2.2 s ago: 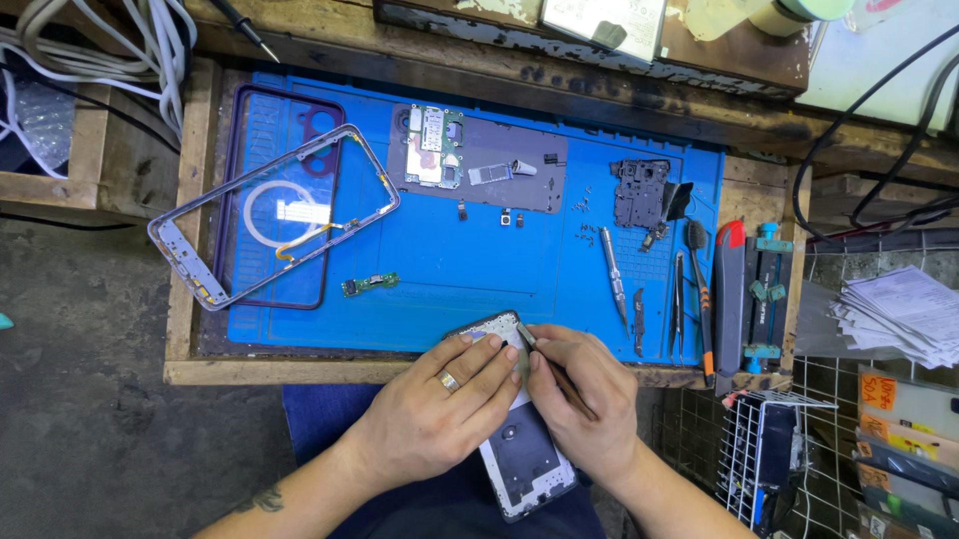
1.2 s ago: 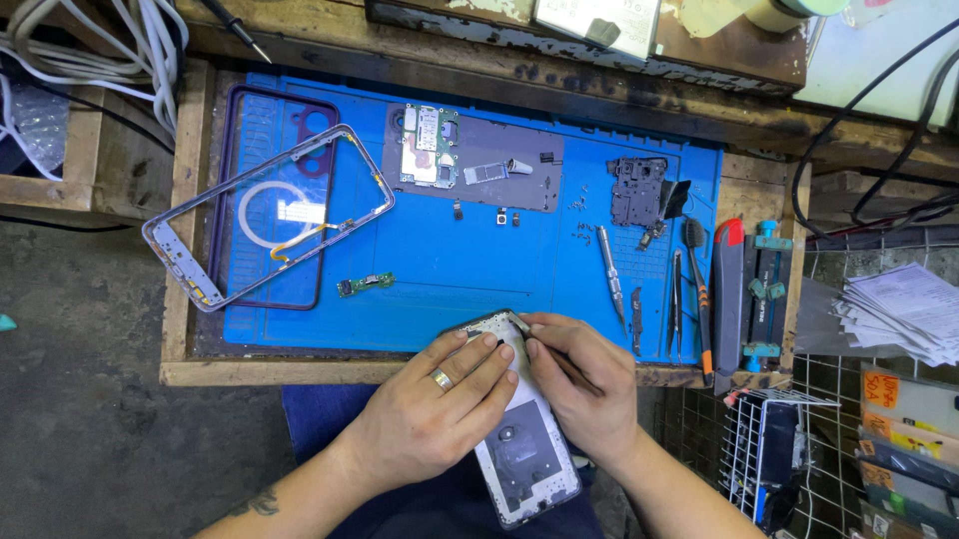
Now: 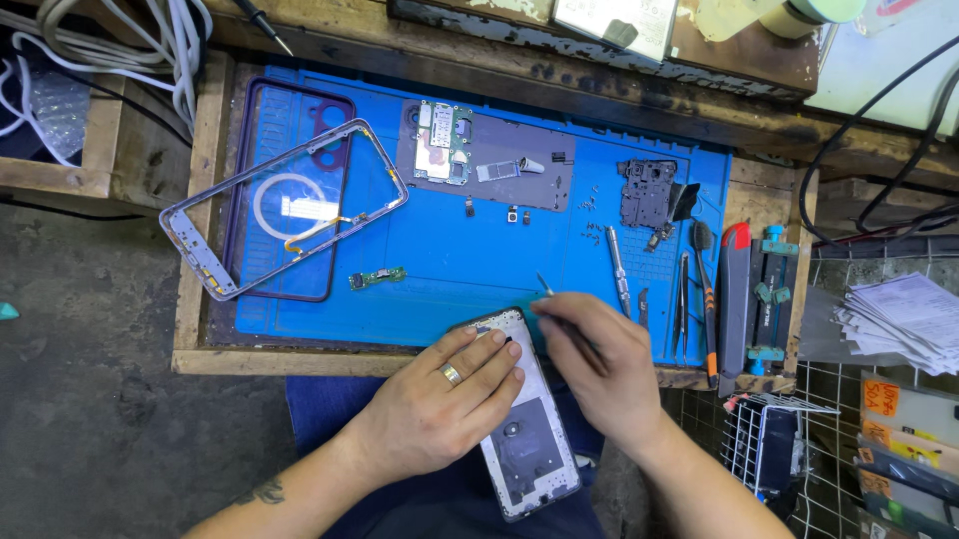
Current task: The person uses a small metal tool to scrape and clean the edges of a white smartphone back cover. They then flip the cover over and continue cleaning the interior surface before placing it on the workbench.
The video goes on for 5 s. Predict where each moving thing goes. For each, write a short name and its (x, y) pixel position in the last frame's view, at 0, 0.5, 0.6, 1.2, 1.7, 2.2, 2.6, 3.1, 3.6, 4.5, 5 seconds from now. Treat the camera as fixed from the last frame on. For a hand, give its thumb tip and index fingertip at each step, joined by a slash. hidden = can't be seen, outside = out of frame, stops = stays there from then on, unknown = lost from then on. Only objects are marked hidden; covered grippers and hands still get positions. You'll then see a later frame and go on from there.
white smartphone cover with black edges: (514, 413) (510, 416) (508, 415) (509, 414) (510, 419) (515, 421) (505, 426) (486, 427) (480, 423) stops
small metal scraper with brown handle: (572, 325) (526, 327) (525, 326) (532, 322) (536, 321) (587, 353) (713, 441) (583, 350) (568, 349) (568, 346) (561, 344)
left hand: (496, 407)/(511, 374) (494, 406)/(512, 370) (493, 407)/(512, 371) (495, 406)/(510, 371) (492, 408)/(510, 372) (491, 407)/(510, 374) (482, 411)/(507, 376) (470, 418)/(499, 384) (463, 412)/(490, 378) stops
right hand: (545, 328)/(544, 306) (512, 338)/(496, 304) (513, 340)/(497, 303) (516, 336)/(500, 296) (523, 319)/(511, 304) (564, 349)/(561, 333) (672, 436)/(673, 417) (559, 352)/(553, 329) (547, 350)/(540, 335) (546, 348)/(541, 335) (538, 345)/(533, 334)

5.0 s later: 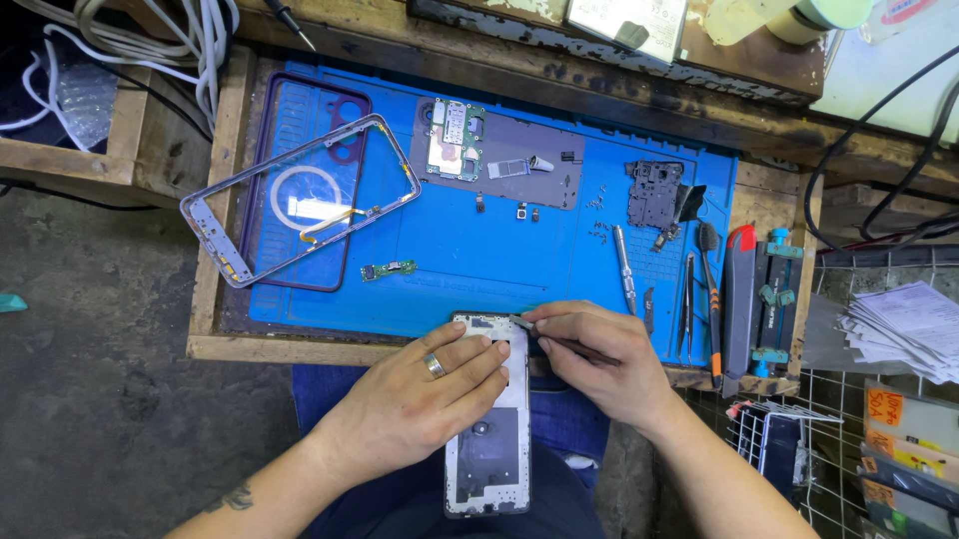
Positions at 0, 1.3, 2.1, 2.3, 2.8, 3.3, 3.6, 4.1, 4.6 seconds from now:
white smartphone cover with black edges: (489, 415) (477, 419) (460, 420) (457, 416) (457, 415) (455, 414) (455, 416) (451, 417) (454, 424)
small metal scraper with brown handle: (569, 343) (556, 306) (544, 349) (540, 349) (526, 343) (527, 346) (522, 345) (507, 344) (561, 335)
left hand: (473, 403)/(498, 371) (460, 411)/(487, 374) (441, 405)/(468, 369) (442, 400)/(468, 367) (442, 398)/(465, 364) (438, 399)/(464, 364) (442, 399)/(464, 364) (440, 397)/(464, 366) (438, 406)/(467, 371)
right hand: (547, 343)/(542, 332) (537, 321)/(532, 304) (524, 351)/(511, 330) (523, 350)/(509, 331) (503, 352)/(482, 329) (515, 358)/(494, 334) (498, 354)/(479, 328) (482, 349)/(458, 327) (530, 329)/(516, 307)

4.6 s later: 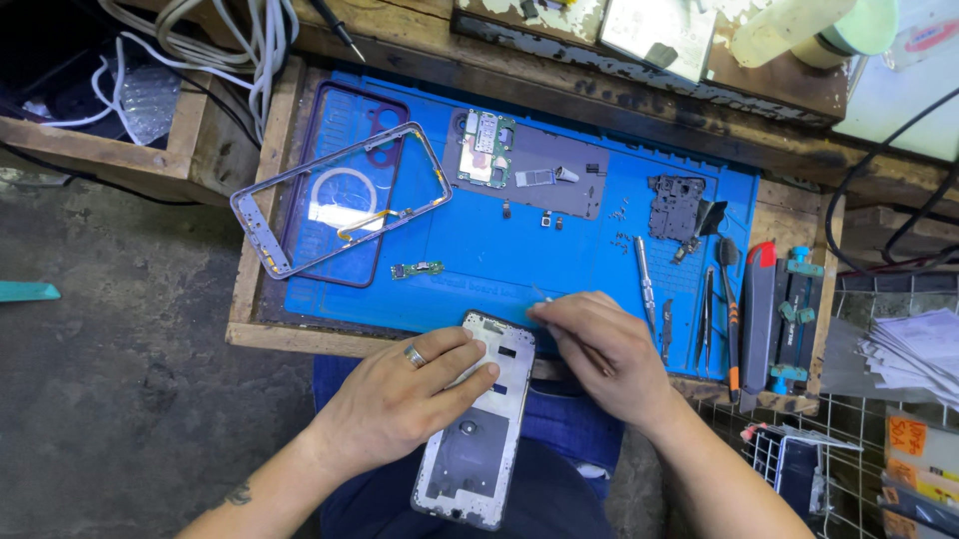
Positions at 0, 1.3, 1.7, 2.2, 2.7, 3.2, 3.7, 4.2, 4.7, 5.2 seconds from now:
white smartphone cover with black edges: (475, 418) (512, 359) stops
small metal scraper with brown handle: (580, 338) (654, 375) (634, 370) (630, 371) (627, 370) (623, 372) (623, 373) (622, 376) (630, 380) (634, 378)
left hand: (459, 400)/(489, 367) (510, 407)/(536, 356) (511, 399)/(532, 350) (511, 398)/(532, 350) (508, 399)/(532, 351) stops
right hand: (550, 332)/(538, 309) (629, 364)/(626, 332) (614, 367)/(609, 345) (606, 365)/(602, 348) (604, 364)/(599, 347) (600, 365)/(599, 346) (599, 366)/(599, 347) (600, 365)/(598, 346) (604, 368)/(605, 350) (607, 367)/(606, 350)

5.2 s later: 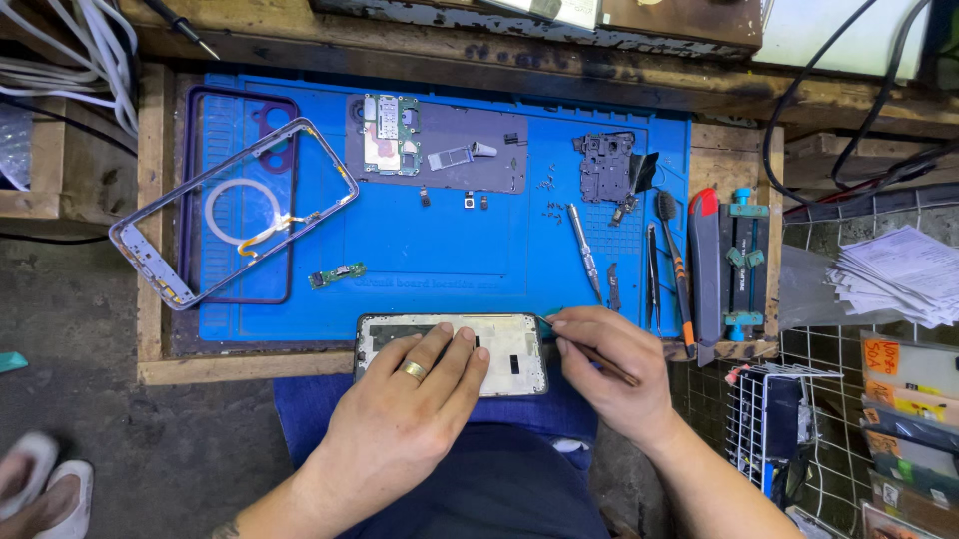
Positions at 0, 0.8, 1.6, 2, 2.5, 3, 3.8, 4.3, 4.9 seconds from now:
small metal scraper with brown handle: (589, 352) (589, 354) (579, 356) (585, 356) (579, 354) (605, 337) (588, 338) (601, 327) (551, 321)
right hand: (561, 344)/(557, 327) (567, 349)/(556, 329) (556, 355)/(545, 331) (564, 354)/(556, 332) (553, 350)/(545, 329) (573, 334)/(570, 315) (556, 329)/(556, 322) (569, 325)/(565, 304) (530, 317)/(526, 300)

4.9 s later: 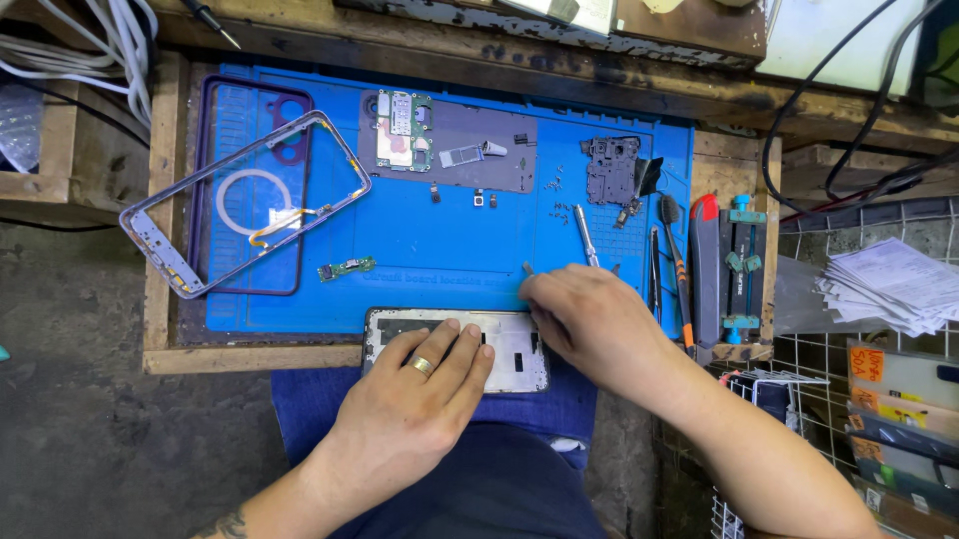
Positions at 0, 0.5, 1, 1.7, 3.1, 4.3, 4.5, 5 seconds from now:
white smartphone cover with black edges: (456, 350) (456, 350) (457, 352) (456, 350) (465, 355) (388, 320) (393, 328) (419, 331)
small metal scraper with brown handle: (554, 320) (554, 314) (605, 316) (589, 348) (577, 328) (506, 299) (508, 309) (524, 315)
left hand: (462, 398)/(481, 346) (460, 399)/(479, 347) (460, 401)/(480, 346) (460, 400)/(479, 345) (465, 405)/(487, 352) (399, 354)/(408, 314) (401, 365)/(410, 326) (426, 381)/(442, 329)
right hand: (534, 316)/(530, 299) (537, 324)/(528, 301) (578, 309)/(569, 278) (563, 344)/(558, 327) (550, 328)/(547, 316) (498, 273)/(474, 237) (505, 284)/(477, 250) (512, 296)/(502, 281)

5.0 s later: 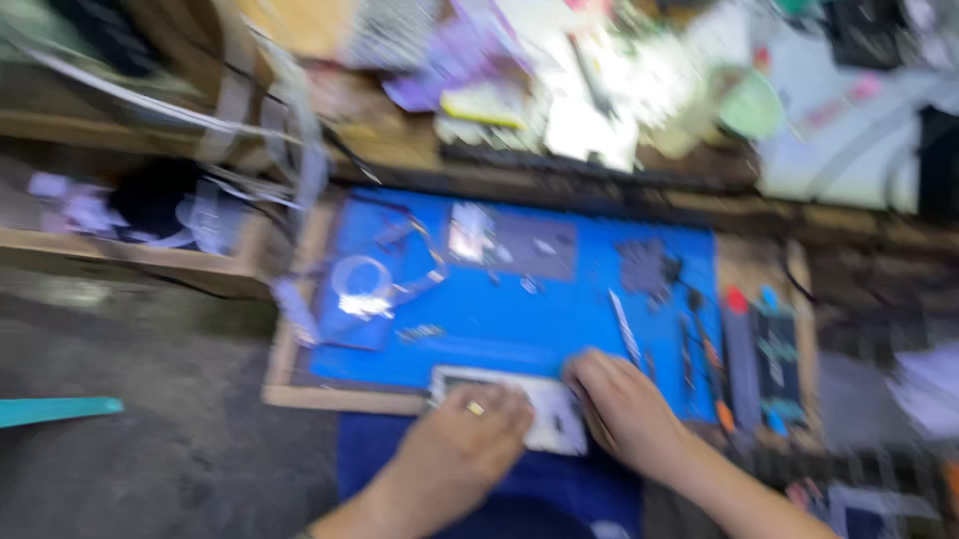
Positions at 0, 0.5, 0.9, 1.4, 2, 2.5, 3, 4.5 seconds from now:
small metal scraper with brown handle: (589, 407) (672, 410) (641, 423) (634, 423) (629, 430) (623, 429) (607, 425) (559, 376)
right hand: (578, 390)/(571, 376) (636, 396)/(630, 382) (618, 418)/(611, 399) (613, 420)/(607, 403) (605, 418)/(607, 404) (597, 417)/(598, 403) (582, 416)/(580, 401) (532, 382)/(526, 370)

